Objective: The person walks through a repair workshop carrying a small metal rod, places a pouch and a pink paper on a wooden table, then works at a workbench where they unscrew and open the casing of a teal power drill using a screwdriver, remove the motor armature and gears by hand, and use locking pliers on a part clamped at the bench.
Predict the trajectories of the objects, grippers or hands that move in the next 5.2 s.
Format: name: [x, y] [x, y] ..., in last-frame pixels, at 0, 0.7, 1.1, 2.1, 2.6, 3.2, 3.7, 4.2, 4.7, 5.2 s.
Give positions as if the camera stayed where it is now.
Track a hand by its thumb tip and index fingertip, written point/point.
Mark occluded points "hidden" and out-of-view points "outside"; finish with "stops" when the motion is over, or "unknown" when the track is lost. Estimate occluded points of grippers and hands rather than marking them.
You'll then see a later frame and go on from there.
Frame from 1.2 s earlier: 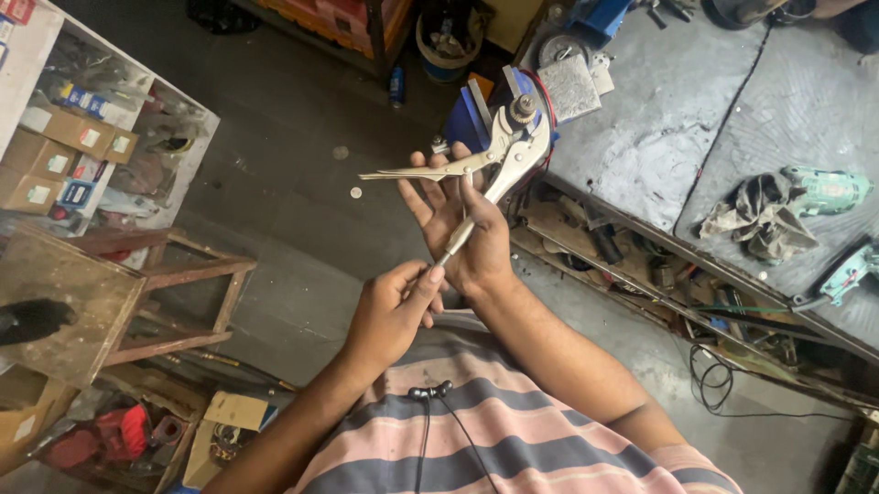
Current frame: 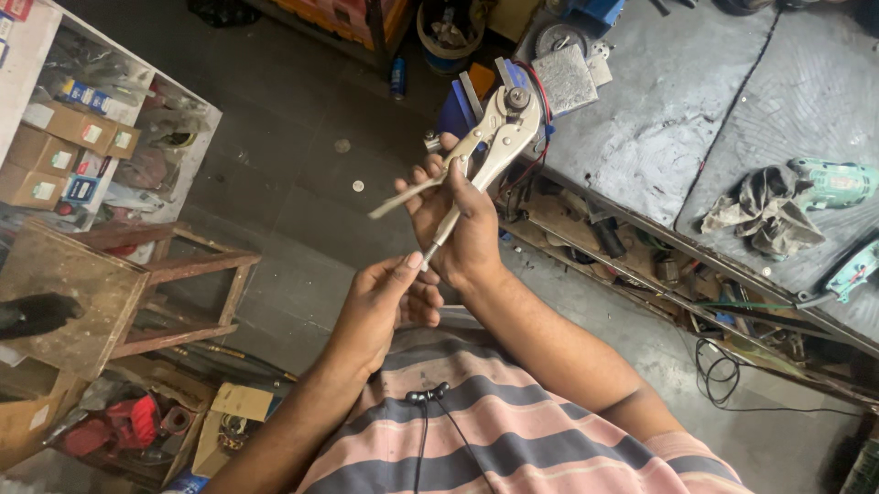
left hand: [411, 259]/[428, 281] [420, 256]/[438, 284] [409, 250]/[429, 276] [422, 260]/[434, 279] [429, 258]/[423, 266] [421, 253]/[411, 255] [428, 262]/[409, 252] [425, 272]/[400, 253] [416, 244]/[421, 272] [386, 242]/[413, 286]
right hand: [457, 164]/[445, 139] [452, 163]/[442, 140] [447, 168]/[441, 141] [451, 169]/[443, 143] [444, 167]/[440, 139] [444, 155]/[436, 130] [454, 140]/[439, 152] [452, 137]/[440, 156] stops

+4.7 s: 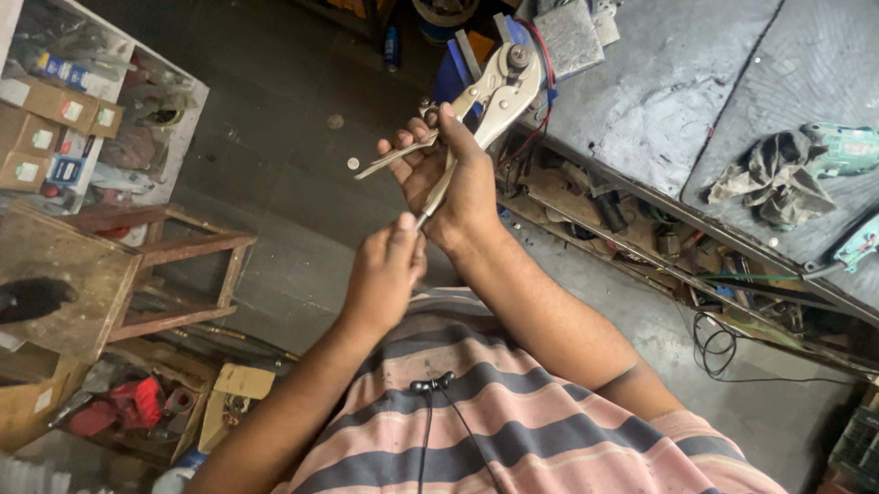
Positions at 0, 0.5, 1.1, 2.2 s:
left hand: [410, 217]/[416, 246] [378, 215]/[408, 261] [386, 240]/[394, 275] [376, 222]/[412, 256]

